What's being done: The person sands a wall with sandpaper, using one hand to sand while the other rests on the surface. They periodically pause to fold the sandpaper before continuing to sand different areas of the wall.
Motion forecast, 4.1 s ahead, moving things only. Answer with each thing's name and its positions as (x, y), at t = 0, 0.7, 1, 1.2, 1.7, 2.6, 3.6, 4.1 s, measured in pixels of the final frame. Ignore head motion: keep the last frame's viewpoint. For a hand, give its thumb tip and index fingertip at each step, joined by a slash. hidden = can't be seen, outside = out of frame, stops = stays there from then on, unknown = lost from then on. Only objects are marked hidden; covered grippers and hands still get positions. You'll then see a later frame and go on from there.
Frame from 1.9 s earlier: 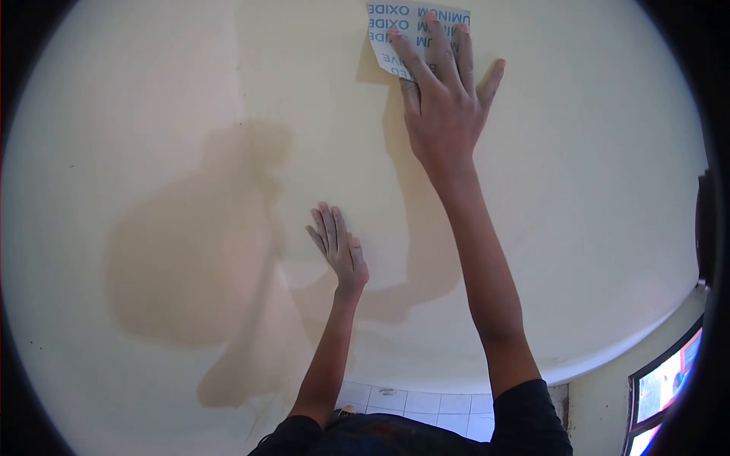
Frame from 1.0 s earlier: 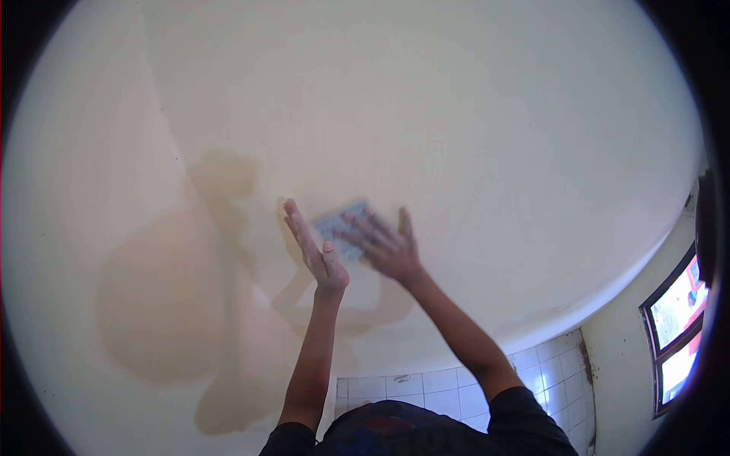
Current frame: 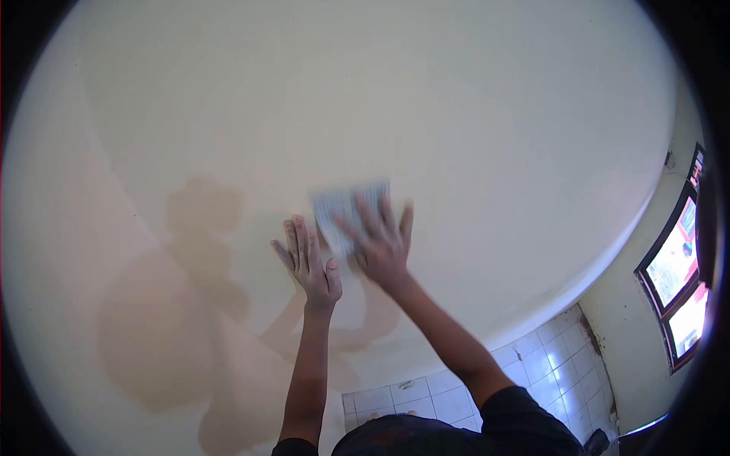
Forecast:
sandpaper sheet: (351, 214) (349, 275) (415, 65) (396, 188) (450, 105) (406, 234) (373, 246) (414, 157)
left hand: (330, 259)/(309, 224) (305, 268)/(287, 239) (312, 269)/(294, 243) (319, 263)/(297, 236) (356, 234)/(344, 204) (368, 251)/(368, 224) (311, 221)/(300, 193) (350, 130)/(350, 95)
right hand: (355, 238)/(337, 214) (357, 280)/(338, 269) (408, 121)/(390, 73) (386, 215)/(380, 183) (426, 138)/(440, 96) (388, 255)/(396, 227) (351, 270)/(356, 240) (387, 183)/(402, 149)

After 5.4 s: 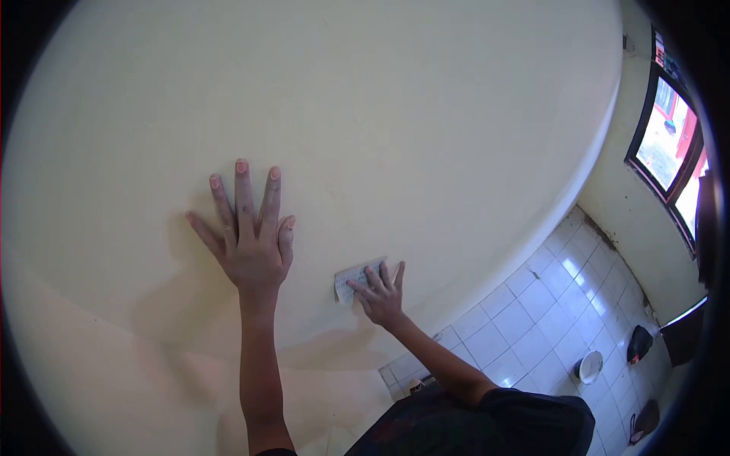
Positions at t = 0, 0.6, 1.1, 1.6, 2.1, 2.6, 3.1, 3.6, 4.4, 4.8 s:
sandpaper sheet: (359, 280) (366, 293) (355, 282) (323, 235) (369, 297) (353, 261) (383, 271) (368, 283) (270, 246) (338, 297)
left hand: (292, 214)/(271, 170) (311, 280)/(302, 257) (325, 327)/(321, 316) (302, 314)/(288, 302) (343, 346)/(330, 336) (348, 336)/(335, 321) (358, 319)/(357, 301) (305, 287)/(291, 262) (281, 319)/(252, 296) (281, 326)/(255, 300)
right hand: (351, 296)/(345, 282) (361, 306)/(354, 295) (347, 299)/(341, 284) (319, 262)/(310, 235) (368, 311)/(360, 299) (344, 284)/(349, 253) (373, 291)/(376, 269) (358, 301)/(356, 282) (273, 275)/(252, 249) (332, 316)/(325, 297)

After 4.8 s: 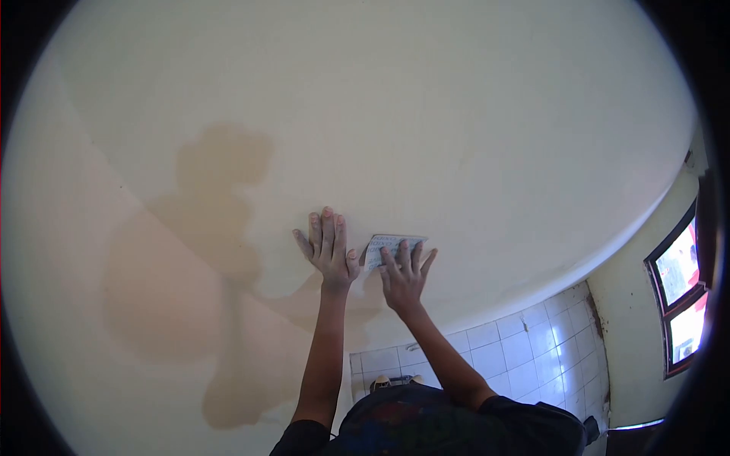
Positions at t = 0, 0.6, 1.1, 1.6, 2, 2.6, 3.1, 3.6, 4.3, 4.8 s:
sandpaper sheet: (395, 251) (399, 251) (403, 226) (421, 143) (422, 243) (493, 247) (484, 262) (466, 276) (442, 277) (433, 285)
left hand: (349, 251)/(335, 215) (353, 244)/(346, 213) (356, 245)/(339, 211) (353, 235)/(338, 206) (371, 196)/(374, 163) (402, 267)/(408, 246) (451, 271)/(453, 259) (451, 263)/(452, 256) (442, 289)/(444, 280) (440, 297)/(441, 293)
right hand: (379, 268)/(383, 246) (390, 262)/(388, 245) (388, 244)/(386, 230) (401, 167)/(404, 144) (407, 258)/(419, 238) (488, 261)/(494, 246) (489, 272)/(485, 263) (486, 281)/(486, 265) (446, 302)/(457, 285) (447, 300)/(452, 295)

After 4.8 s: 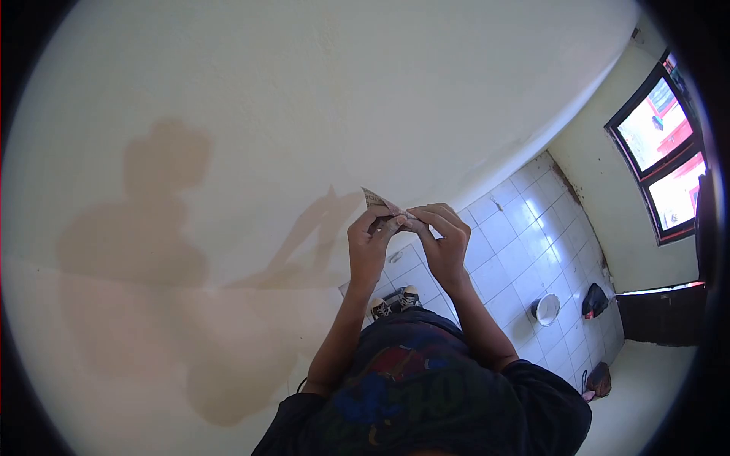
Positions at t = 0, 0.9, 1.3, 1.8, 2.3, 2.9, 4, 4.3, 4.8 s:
sandpaper sheet: (386, 207) (402, 200) (415, 202) (441, 202) (463, 209) (455, 210) (432, 178) (436, 180) (440, 184)
left hand: (400, 220)/(400, 214) (397, 218)/(394, 220) (393, 213)/(392, 209) (447, 226)/(448, 192) (465, 228)/(466, 196) (452, 213)/(448, 183) (422, 183)/(427, 180) (423, 184)/(430, 178) (422, 193)/(427, 186)
right hand: (410, 221)/(414, 213) (423, 201)/(421, 185) (430, 198)/(419, 194) (449, 201)/(441, 205) (468, 209)/(468, 205) (467, 208)/(459, 196) (452, 269)/(462, 257) (456, 231)/(465, 210) (462, 198)/(458, 192)

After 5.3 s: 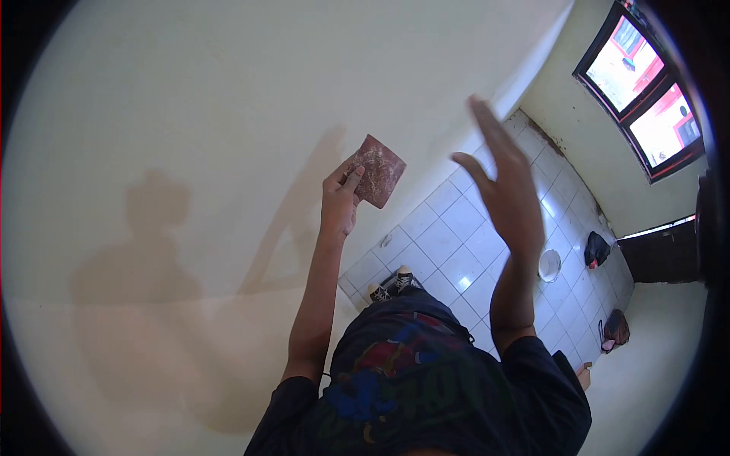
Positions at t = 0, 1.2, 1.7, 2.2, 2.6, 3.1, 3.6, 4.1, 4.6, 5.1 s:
sandpaper sheet: (375, 171) (400, 196) (371, 189) outside (259, 135) (247, 148) (238, 169) (274, 180) outside (273, 128)
left hand: (361, 167)/(364, 155) (380, 170)/(383, 169) (346, 154)/(355, 140) (186, 90)/(163, 53) (155, 119)/(127, 97) (141, 156)/(121, 117) (152, 193)/(130, 174) (163, 194)/(140, 173) (210, 113)/(196, 77) (195, 130)/(179, 101)
right hand: (454, 155)/(478, 104) (405, 187)/(400, 188) (377, 189)/(359, 172) unknown

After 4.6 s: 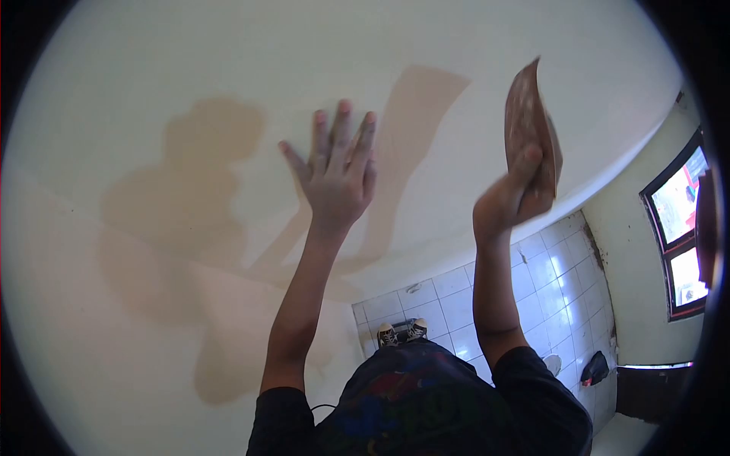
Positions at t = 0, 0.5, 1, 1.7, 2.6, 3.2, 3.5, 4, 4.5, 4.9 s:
sandpaper sheet: (532, 135) (396, 180) (399, 154) (389, 210) (406, 158) (401, 221) (436, 236) (506, 105) (474, 188) (451, 110)
left hand: (363, 152)/(365, 116) (341, 158)/(337, 124) (339, 155)/(329, 120) (341, 180)/(347, 148) (347, 184)/(352, 159) (356, 185)/(348, 154) (390, 229)/(401, 211) (436, 119)/(439, 74) (435, 85)/(421, 33) (426, 113)/(404, 45)
right hand: (530, 133)/(537, 98) (383, 190)/(381, 167) (380, 162)/(385, 132) (378, 215)/(381, 191) (396, 170)/(393, 138) (398, 229)/(391, 211) (436, 250)/(441, 224) (476, 115)/(512, 86) (455, 183)/(476, 170) (415, 121)/(443, 85)

